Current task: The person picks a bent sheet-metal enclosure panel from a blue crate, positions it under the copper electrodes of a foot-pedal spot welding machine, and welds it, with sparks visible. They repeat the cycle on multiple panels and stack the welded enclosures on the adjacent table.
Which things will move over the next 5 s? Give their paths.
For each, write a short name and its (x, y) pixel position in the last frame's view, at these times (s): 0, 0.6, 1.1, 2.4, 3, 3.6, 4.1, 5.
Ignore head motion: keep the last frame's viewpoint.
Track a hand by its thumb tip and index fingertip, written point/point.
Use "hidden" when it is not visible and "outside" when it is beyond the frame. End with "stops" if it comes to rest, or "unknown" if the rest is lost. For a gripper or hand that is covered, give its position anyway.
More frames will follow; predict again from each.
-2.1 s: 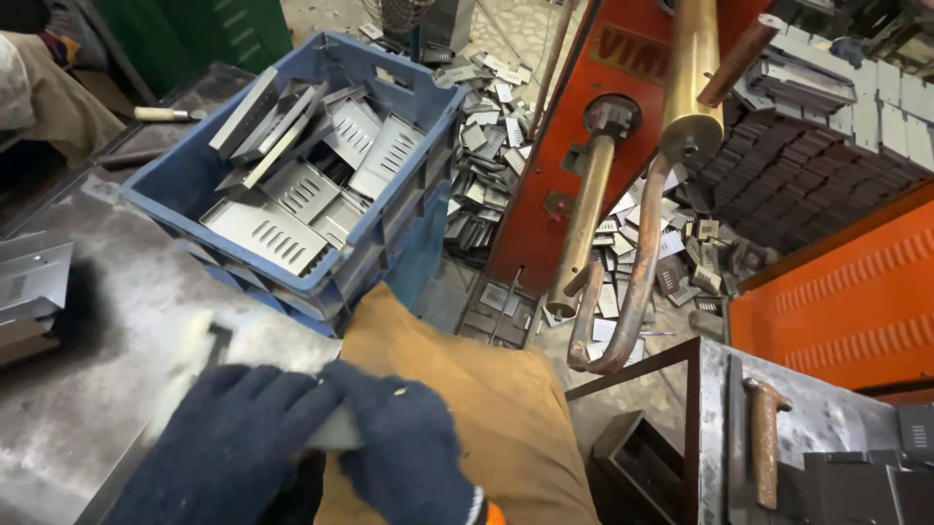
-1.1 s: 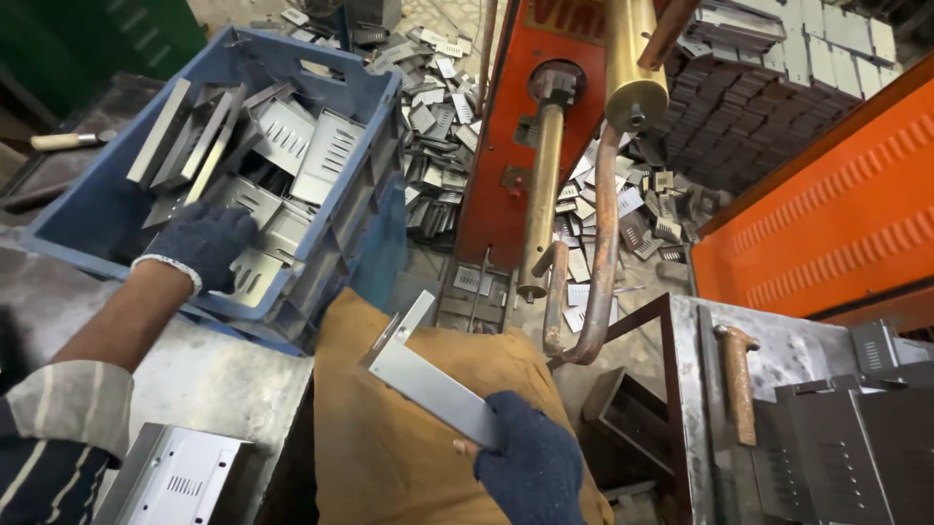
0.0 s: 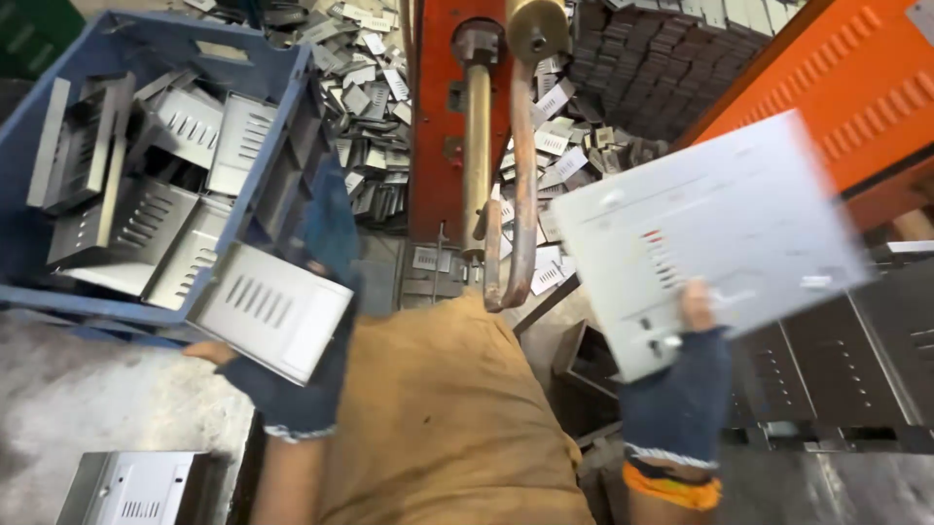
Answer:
bent sheet-metal enclosure body: (708, 241) (563, 300) (566, 307) (582, 226) (585, 228) (570, 280) (590, 252) (591, 248)
small louvered metal end plate: (273, 311) (445, 352) (461, 345) (475, 243) (472, 240) (516, 367) (548, 352) (556, 354)
left hand: (189, 344)/(248, 256) (414, 322)/(449, 340) (434, 305)/(469, 310) (507, 279)/(451, 208) (500, 284)/(455, 210) (457, 308)/(476, 266) (485, 299)/(498, 279) (484, 312)/(494, 292)
right hand: (701, 295)/(685, 269) (550, 365)/(561, 335) (544, 374)/(557, 338) (559, 288)/(567, 255) (553, 291)/(560, 261) (610, 333)/(601, 288) (611, 300)/(619, 258) (619, 294)/(628, 252)

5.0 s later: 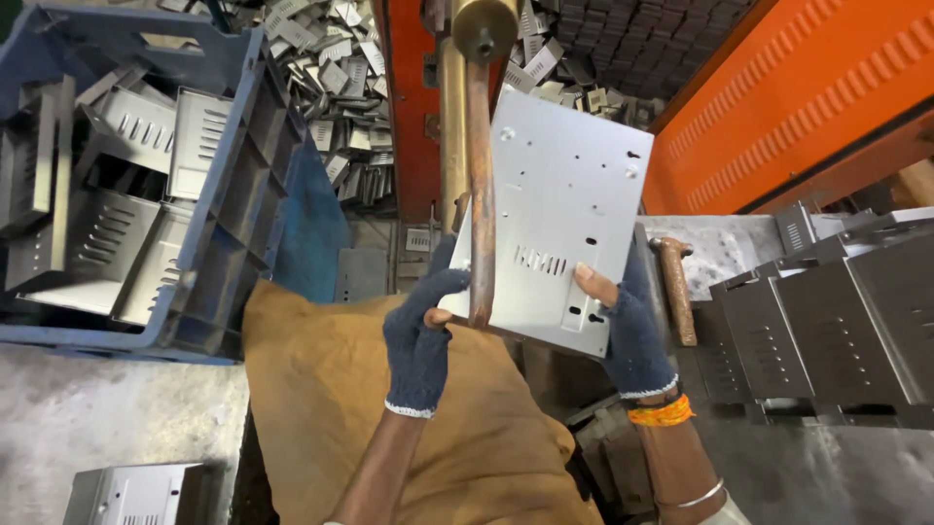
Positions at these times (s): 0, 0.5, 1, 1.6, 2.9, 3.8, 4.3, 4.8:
bent sheet-metal enclosure body: (552, 226) (539, 198) (521, 197) (466, 211) (547, 273) (561, 263) (561, 334) (391, 381)
small louvered metal end plate: (522, 341) hidden hidden hidden (447, 282) (443, 279) (434, 346) (514, 381)
left hand: (446, 304)/(457, 281) (473, 323)/(459, 263) (468, 331)/(451, 269) (400, 338)/(378, 273) (463, 294)/(436, 230) (453, 310)/(440, 222) (344, 342)/(400, 277) (407, 334)/(387, 364)
right hand: (583, 272)/(593, 225) (587, 224)/(571, 203) (571, 217)/(553, 185) (514, 235)/(503, 194) (506, 259)/(522, 277) (493, 266)/(519, 279) (496, 331)/(522, 341) (574, 330)/(571, 300)

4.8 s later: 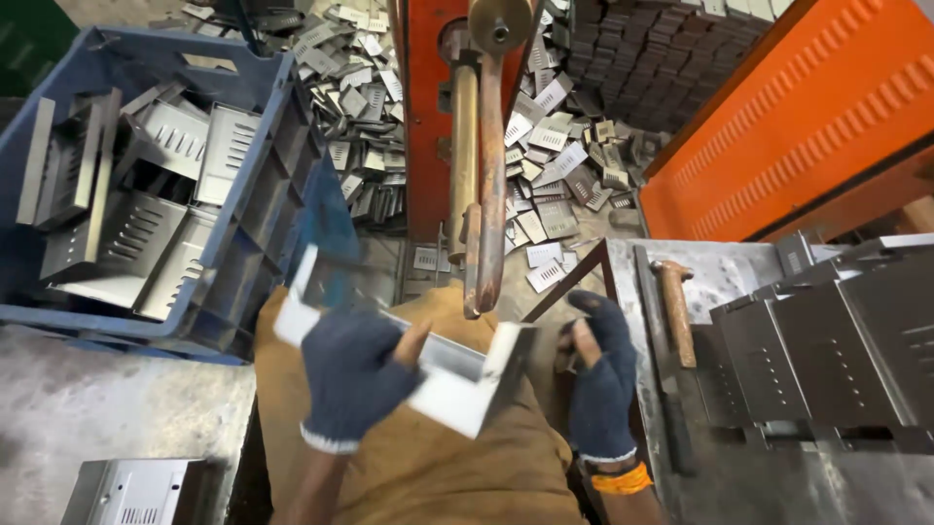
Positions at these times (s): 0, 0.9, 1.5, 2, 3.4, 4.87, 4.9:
bent sheet-metal enclosure body: (394, 365) (388, 242) (398, 236) (397, 234) outside hidden hidden
bent sheet-metal enclosure body: (134, 494) (134, 494) (134, 494) (134, 494) hidden (126, 441) (148, 423)
small louvered metal end plate: (511, 372) (504, 287) (509, 277) (507, 279) hidden hidden hidden
left hand: (412, 321)/(392, 349) (435, 257)/(414, 257) (452, 236)/(427, 243) (450, 246)/(432, 241) (720, 451)/(786, 408) (101, 457)/(60, 401) (79, 417)/(46, 381)
right hand: (572, 329)/(570, 302) (479, 319)/(511, 251) (547, 273)/(520, 233) (558, 270)/(505, 238) outside (252, 438)/(221, 390) (269, 425)/(248, 379)

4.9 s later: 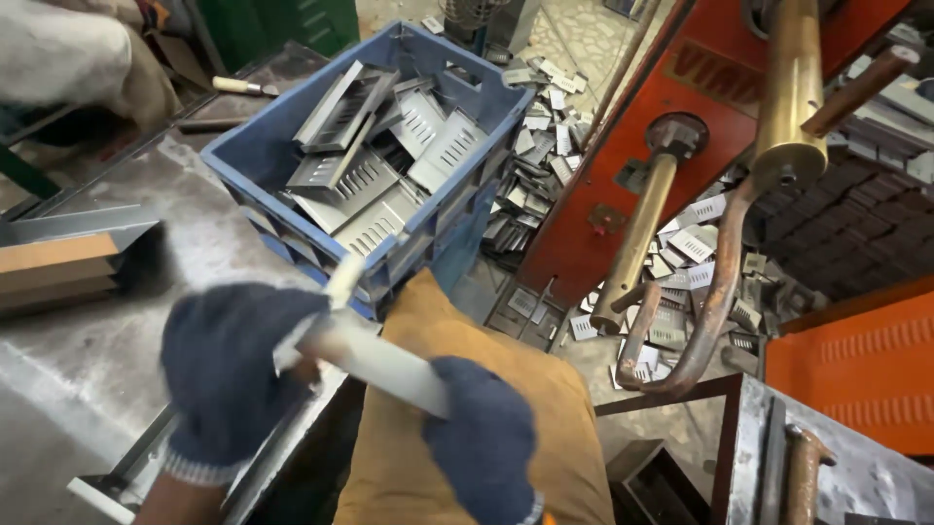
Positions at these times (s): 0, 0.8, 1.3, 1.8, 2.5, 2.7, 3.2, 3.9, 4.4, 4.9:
bent sheet-metal enclosure body: (372, 365) (537, 343) (830, 431) (719, 422) (708, 419) (729, 376) (765, 353) (768, 359) (713, 385) (739, 371)
small louvered metal end plate: (333, 165) (379, 154) (503, 379) (587, 420) (614, 404) (639, 361) (668, 327) (667, 329) (640, 456) (692, 450)
left hand: (330, 332)/(327, 294) (369, 178)/(360, 170) (488, 372)/(521, 369) (558, 368)/(584, 405) (621, 435)/(578, 351) (654, 416)/(602, 319) (678, 379)/(628, 286) (665, 373)/(633, 292) (562, 310)/(581, 302) (646, 384)/(667, 360)
right hand: (425, 410)/(431, 362) (573, 460)/(601, 422) (847, 475)/(826, 460) (708, 475)/(710, 448) (705, 472)/(713, 437) (712, 436)/(717, 404) (733, 403)/(746, 371) (728, 405)/(746, 373) (760, 467)/(738, 422) (765, 419)/(749, 397)

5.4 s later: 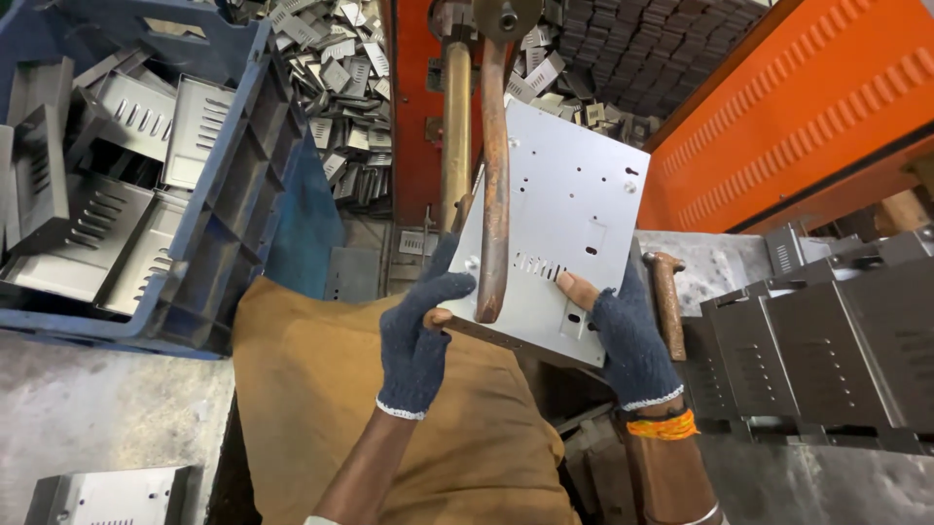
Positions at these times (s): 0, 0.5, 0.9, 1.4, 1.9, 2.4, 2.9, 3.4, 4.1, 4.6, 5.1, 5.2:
bent sheet-metal enclosure body: (546, 233) (542, 229) (544, 213) (521, 219) (488, 215) (431, 214) (492, 253) (568, 284) (572, 275) (553, 351) (361, 324) (357, 288)
small louvered metal end plate: (514, 347) hidden hidden hidden hidden hidden (428, 319) (451, 289) (454, 278) (429, 362) (490, 335) (497, 304)
left hand: (445, 305)/(460, 284) (445, 313)/(459, 289) (505, 339)/(468, 262) (486, 338)/(457, 279) (427, 330)/(406, 261) (357, 338)/(349, 288) (449, 317)/(394, 289) (467, 313)/(441, 230) (467, 307)/(447, 225) (336, 337)/(380, 296) (442, 307)/(405, 328) (446, 287)/(406, 301)
right hand: (563, 279)/(574, 241) (560, 275)/(561, 246) (581, 239)/(576, 215) (565, 235)/(555, 206) (537, 238)/(531, 205) (484, 245)/(481, 221) (545, 278)/(555, 249) (511, 281)/(528, 289) (505, 278)/(521, 288) (505, 338)/(527, 366) (514, 342)/(522, 286) (483, 343)/(502, 267)

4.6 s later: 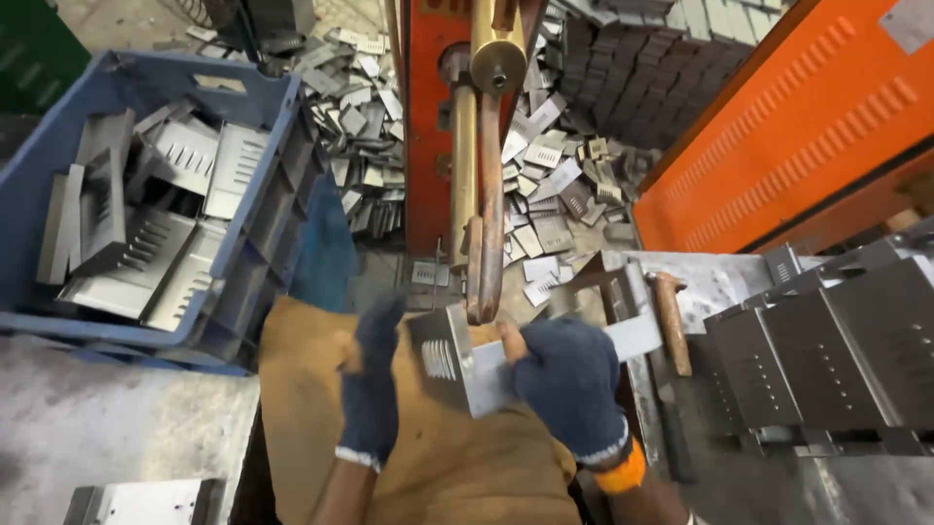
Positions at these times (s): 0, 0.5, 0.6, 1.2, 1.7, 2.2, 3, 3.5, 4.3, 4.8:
bent sheet-metal enclosure body: (555, 350) (380, 325) (377, 291) (390, 273) (405, 267) (431, 356) outside hidden hidden hidden
bent sheet-metal enclosure body: (143, 505) (143, 505) (143, 505) (143, 505) (143, 505) hidden hidden hidden outside (325, 336)
small louvered metal end plate: (441, 360) (496, 335) (502, 307) (511, 297) (513, 297) (541, 355) hidden hidden hidden hidden
small louvered metal end plate: (102, 197) (102, 197) (102, 197) (102, 197) (102, 197) (102, 197) (102, 197) (102, 197) (102, 197) (74, 182)
left hand: (357, 341)/(396, 307) (452, 308)/(419, 329) (456, 290)/(420, 304) (463, 280)/(439, 286) (465, 293)/(447, 284) (505, 346)/(475, 358) (756, 491)/(806, 468) (498, 402)/(492, 391) outside (124, 248)/(91, 213)
right hand: (509, 338)/(530, 364) (518, 343)/(525, 294) (490, 342)/(507, 276) (493, 335)/(515, 270) (529, 303)/(527, 264) (570, 318)/(552, 307) outside (523, 388)/(524, 378) outside (349, 387)/(380, 337)

